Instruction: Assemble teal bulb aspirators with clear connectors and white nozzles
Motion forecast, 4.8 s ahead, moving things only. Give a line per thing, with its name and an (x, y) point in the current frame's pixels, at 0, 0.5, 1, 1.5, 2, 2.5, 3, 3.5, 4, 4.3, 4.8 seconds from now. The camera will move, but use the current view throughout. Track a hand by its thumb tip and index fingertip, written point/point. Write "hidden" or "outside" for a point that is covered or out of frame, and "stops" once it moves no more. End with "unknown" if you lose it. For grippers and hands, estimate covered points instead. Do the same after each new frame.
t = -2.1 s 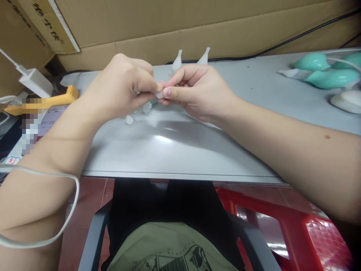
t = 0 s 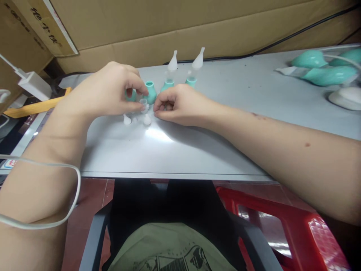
clear connector: (144, 105) (145, 101) (147, 90) (150, 91) (149, 93) (150, 94) (150, 94) (151, 91) (159, 90) (159, 89) (159, 83)
left hand: (147, 108)/(144, 104) (150, 102)/(150, 98) (161, 91)/(161, 83) (167, 97)/(163, 90) (158, 97)/(159, 89) (168, 94)/(160, 87) (161, 94)/(162, 86) (163, 89)/(162, 66) (173, 90)/(167, 85) (173, 92)/(167, 76) (164, 89)/(166, 56)
right hand: (159, 116)/(158, 117) (149, 110)/(154, 108) (147, 98)/(156, 92) (145, 92)/(156, 87) (142, 93)/(156, 90) (143, 96)/(157, 93) (141, 94)/(158, 93) (147, 102)/(152, 81) (147, 102)/(160, 91) (148, 99)/(153, 88) (149, 89)/(147, 88)

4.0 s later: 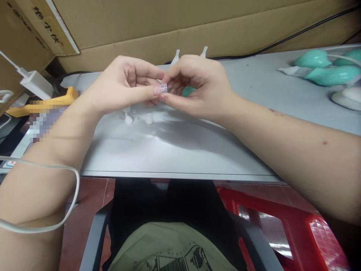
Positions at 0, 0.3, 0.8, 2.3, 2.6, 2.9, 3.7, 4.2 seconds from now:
clear connector: (162, 90) (162, 89) (162, 83) (172, 72) (175, 73) (176, 76) (166, 91) (168, 81)
teal bulb: (153, 90) (153, 90) (153, 90) (154, 92) (138, 54) (118, 36) (142, 85) (145, 87)
left hand: (176, 89)/(170, 84) (176, 92)/(170, 75) (167, 88)/(169, 56) (155, 92)/(153, 89) (148, 50)/(133, 47) (116, 19)/(106, 21) (151, 98)/(154, 90) (162, 102)/(160, 90)
right hand: (150, 101)/(162, 91) (150, 99)/(155, 88) (152, 88)/(150, 87) (155, 69)/(173, 77) (161, 74)/(176, 79) (159, 77)/(176, 78) (155, 99)/(165, 94) (158, 87)/(167, 83)

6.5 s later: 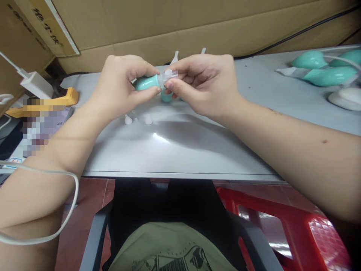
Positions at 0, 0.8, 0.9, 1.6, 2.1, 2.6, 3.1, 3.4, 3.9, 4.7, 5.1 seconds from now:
white nozzle: (148, 119) (148, 119) (148, 119) (148, 119) (148, 119) (149, 123) (163, 116) (163, 115) (164, 125) (171, 83) (168, 80)
clear connector: (168, 77) (165, 86) (165, 85) (165, 84) (151, 54) (141, 42) (147, 57) (149, 61) (149, 68) (159, 88) (157, 85)
teal bulb: (146, 84) (145, 90) (144, 88) (145, 88) (133, 70) (131, 74) (131, 72) (132, 74) (132, 77) (141, 93) (139, 90)
left hand: (160, 89)/(161, 85) (156, 95)/(158, 96) (156, 94)/(159, 94) (159, 96)/(161, 94) (153, 65)/(146, 65) (146, 46)/(141, 54) (155, 69)/(140, 67) (158, 72)/(147, 67) (145, 80)/(149, 74) (156, 98)/(155, 95) (155, 93)/(154, 90)
right hand: (151, 84)/(165, 86) (153, 95)/(160, 93) (153, 93)/(160, 91) (151, 92)/(160, 91) (147, 98)/(159, 78) (149, 125)/(141, 125) (153, 123)/(155, 119) (146, 116)/(157, 117) (160, 139)/(157, 130) (149, 71)/(177, 85) (147, 86)/(164, 81)

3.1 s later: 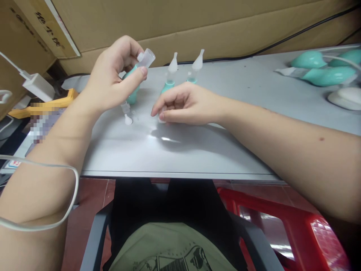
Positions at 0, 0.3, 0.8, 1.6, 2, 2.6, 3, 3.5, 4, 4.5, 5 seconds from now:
white nozzle: (162, 116) (162, 115) (163, 125) (169, 84) (167, 81) (167, 83) (164, 89) (164, 92) (163, 94) (167, 91) (167, 87)
clear connector: (146, 59) (148, 63) (148, 69) (158, 89) (156, 86) (156, 85) (155, 89) (154, 93) (155, 95) (156, 91) (157, 88)
teal bulb: (130, 74) (131, 76) (131, 78) (140, 94) (138, 91) (137, 91) (135, 94) (133, 96) (134, 97) (138, 95) (141, 94)
left hand: (154, 71)/(140, 69) (157, 73)/(146, 69) (145, 81)/(148, 75) (155, 98)/(154, 96) (154, 94)/(154, 91) (160, 93)/(155, 93) (164, 96)/(155, 99) (162, 101)/(151, 104) (156, 101)/(150, 106) (153, 97)/(157, 100) (152, 94)/(156, 96)
right hand: (153, 123)/(154, 119) (146, 116)/(156, 117) (160, 138)/(157, 130) (147, 73)/(175, 86) (146, 87)/(163, 82) (159, 90)/(163, 89) (157, 96)/(160, 91) (158, 94)/(160, 97) (157, 98)/(161, 99) (164, 89)/(161, 93) (162, 90)/(156, 92)

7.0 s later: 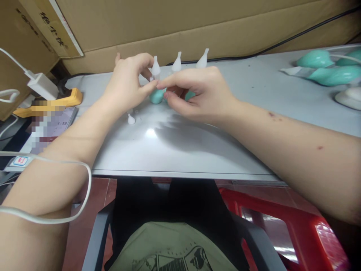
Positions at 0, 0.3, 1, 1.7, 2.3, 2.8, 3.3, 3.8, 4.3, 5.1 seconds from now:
white nozzle: (131, 119) (131, 119) (132, 119) (137, 91) (139, 91) (143, 86) (143, 86) (145, 87) (144, 91) (144, 94)
left hand: (172, 94)/(177, 72) (176, 115)/(178, 81) (127, 114)/(127, 114) (145, 104)/(138, 91) (149, 99)/(145, 89) (156, 95)/(147, 90) (152, 98)/(148, 87) (157, 99)/(151, 88) (155, 97)/(144, 91) (154, 99)/(145, 98)
right hand: (169, 91)/(151, 96) (164, 97)/(150, 96) (144, 117)/(142, 124) (144, 103)/(145, 102) (139, 91)/(143, 89) (140, 90)/(143, 84) (146, 83)/(148, 86) (136, 83)/(151, 84) (136, 92)/(152, 87) (137, 94)/(152, 91)

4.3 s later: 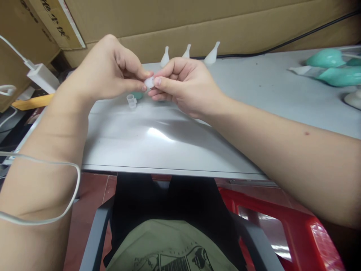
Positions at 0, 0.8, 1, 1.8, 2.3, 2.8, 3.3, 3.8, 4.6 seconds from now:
white nozzle: (149, 83) (150, 87) (150, 83) (138, 109) (139, 113) stops
clear connector: (132, 101) (132, 101) (132, 101) (133, 102) (134, 102) (138, 95) (145, 73) (151, 74) (151, 72)
left hand: (160, 91)/(149, 85) (159, 93)/(149, 92) (163, 91)/(150, 86) (134, 108)/(130, 107) (137, 99)/(125, 89) (141, 94)/(137, 95) (163, 64)/(159, 49) (177, 77)/(174, 68) (178, 77)/(177, 59)
right hand: (141, 85)/(158, 80) (141, 88)/(157, 84) (142, 82)/(159, 80) (149, 107)/(142, 110) (150, 103)/(147, 108) (144, 99)/(147, 102) (140, 73)/(154, 77) (143, 64)/(158, 71) (141, 59)/(158, 72)

